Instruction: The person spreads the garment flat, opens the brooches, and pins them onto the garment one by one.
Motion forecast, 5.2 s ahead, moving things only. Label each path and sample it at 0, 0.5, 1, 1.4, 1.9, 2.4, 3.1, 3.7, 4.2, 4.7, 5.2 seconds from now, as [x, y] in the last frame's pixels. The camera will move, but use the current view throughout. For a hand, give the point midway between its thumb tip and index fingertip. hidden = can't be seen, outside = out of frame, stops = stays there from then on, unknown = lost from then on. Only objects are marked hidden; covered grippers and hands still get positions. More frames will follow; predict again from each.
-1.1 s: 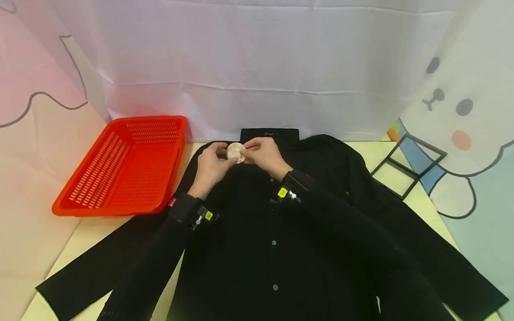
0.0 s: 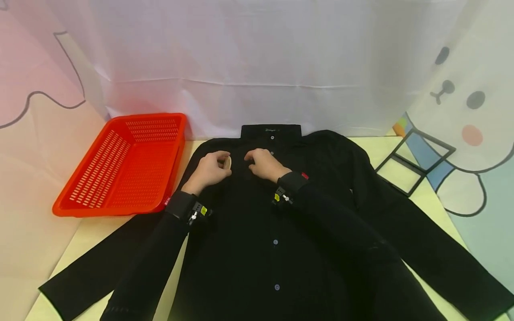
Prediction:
right hand: [246, 163] [247, 171] [241, 166] [236, 171] [237, 169] [236, 169] [236, 166] stops

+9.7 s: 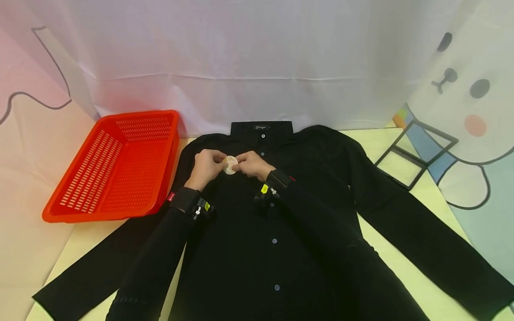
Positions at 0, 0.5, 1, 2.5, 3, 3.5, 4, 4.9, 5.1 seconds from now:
left hand: [226, 160] [225, 160] [224, 161] [226, 163] [225, 162] [224, 163] [227, 170] [225, 177] [224, 178]

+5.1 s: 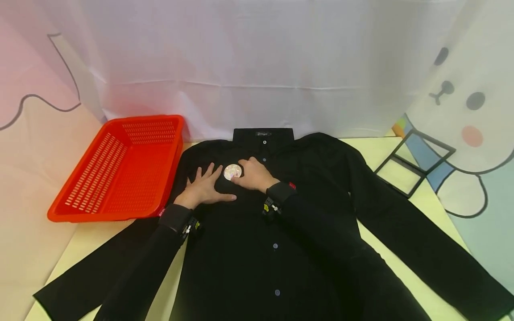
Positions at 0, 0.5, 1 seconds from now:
left hand: [226, 182] [232, 199] [240, 201]
right hand: [234, 171] [282, 171] [313, 171]

